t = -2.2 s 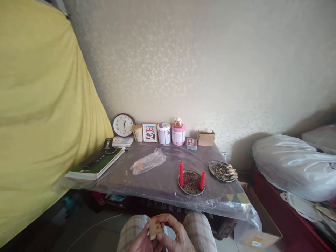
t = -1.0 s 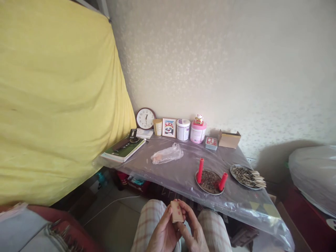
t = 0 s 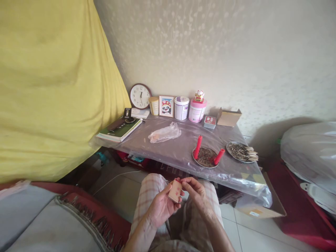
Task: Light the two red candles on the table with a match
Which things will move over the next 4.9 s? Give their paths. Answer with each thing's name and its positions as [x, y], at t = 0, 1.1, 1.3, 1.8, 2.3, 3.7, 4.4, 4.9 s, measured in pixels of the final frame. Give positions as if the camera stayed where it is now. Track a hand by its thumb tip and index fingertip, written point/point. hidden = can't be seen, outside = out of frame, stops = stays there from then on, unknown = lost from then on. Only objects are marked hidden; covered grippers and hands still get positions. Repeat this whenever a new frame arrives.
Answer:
small tan matchbox: [175, 191] [175, 196] [175, 197] [175, 198] [175, 200] [174, 204] [172, 199] [173, 187]
left hand: [172, 184]/[179, 182] [173, 187]/[179, 191] [173, 188]/[180, 193] [173, 189]/[180, 191] [172, 189]/[180, 191] [173, 194]/[181, 193] [168, 192]/[177, 183] [168, 181]/[173, 171]
right hand: [182, 181]/[182, 184] [184, 183]/[177, 185] [183, 185]/[178, 188] [182, 187]/[177, 191] [181, 188]/[178, 193] [181, 192]/[182, 198] [196, 174]/[192, 176] [190, 182]/[191, 182]

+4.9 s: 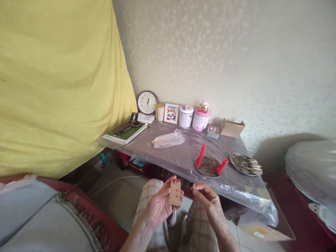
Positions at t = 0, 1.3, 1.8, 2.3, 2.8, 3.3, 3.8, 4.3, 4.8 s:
small tan matchbox: [175, 193] [177, 189] [177, 188] [179, 189] [179, 189] [180, 191] [179, 188] [180, 188] [182, 188]
left hand: [171, 187]/[176, 177] [172, 184]/[174, 180] [173, 184]/[173, 180] [174, 186]/[176, 182] [178, 193]/[175, 181] [181, 195]/[178, 185] [177, 190]/[179, 184] [179, 190]/[181, 185] [181, 192]/[181, 184]
right hand: [193, 190]/[194, 191] [186, 199]/[185, 201] [186, 197]/[186, 199] [187, 203]/[184, 198] [188, 198]/[187, 199] [189, 197]/[187, 198] [199, 189]/[199, 189] [200, 189]/[195, 186] [194, 192]/[189, 188]

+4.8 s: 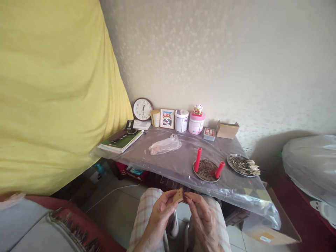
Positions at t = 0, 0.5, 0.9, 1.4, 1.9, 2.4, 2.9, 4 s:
small tan matchbox: [178, 196] [178, 197] [178, 197] [178, 198] [178, 197] [178, 194] [177, 190] [169, 188]
wooden matchstick: [188, 197] [187, 197] [186, 197] [187, 197] [186, 197] [186, 195] [186, 188] [196, 178]
left hand: [178, 201]/[178, 192] [178, 202]/[178, 193] [178, 202]/[178, 193] [177, 202]/[177, 193] [178, 201]/[177, 193] [177, 195]/[178, 191] [175, 191]/[174, 188] [164, 190]/[165, 187]
right hand: [191, 200]/[186, 196] [193, 200]/[188, 197] [192, 202]/[187, 198] [192, 202]/[186, 198] [191, 201]/[186, 198] [192, 198]/[187, 195] [195, 192]/[189, 193] [202, 181]/[200, 184]

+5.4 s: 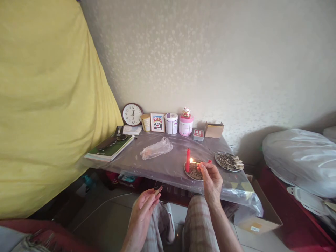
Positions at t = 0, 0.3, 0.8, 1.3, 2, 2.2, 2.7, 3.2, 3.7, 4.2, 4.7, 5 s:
wooden matchstick: [196, 162] [196, 157] [194, 150] [193, 149] [193, 150] [193, 150] [197, 149] [217, 160] [216, 163] [215, 162] [218, 161] [218, 161]
right hand: [201, 164]/[201, 166] [200, 159]/[202, 160] [197, 151]/[199, 154] [195, 150]/[196, 152] [194, 150]/[196, 153] [195, 150]/[196, 153] [201, 150]/[203, 154] [221, 161]/[221, 164] [221, 164]/[220, 167] [220, 164]/[218, 167] [222, 162]/[221, 166] [223, 161]/[223, 166]

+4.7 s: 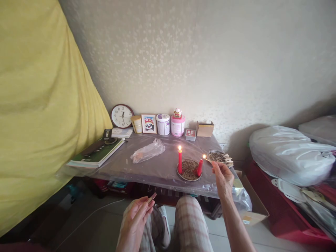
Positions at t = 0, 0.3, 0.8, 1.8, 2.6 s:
small tan matchbox: [152, 198] [152, 199] [154, 198] [158, 194] [162, 195]
wooden matchstick: [208, 160] [209, 160] [239, 162] [230, 159] hidden
left hand: [146, 201]/[148, 199] [146, 201]/[148, 199] [148, 201]/[149, 198] [154, 196]/[152, 194] [159, 196]/[157, 195]
right hand: [213, 161]/[212, 165] [213, 160]/[214, 165] [260, 154]/[259, 165] [232, 157]/[233, 160] [241, 163]/[236, 165]

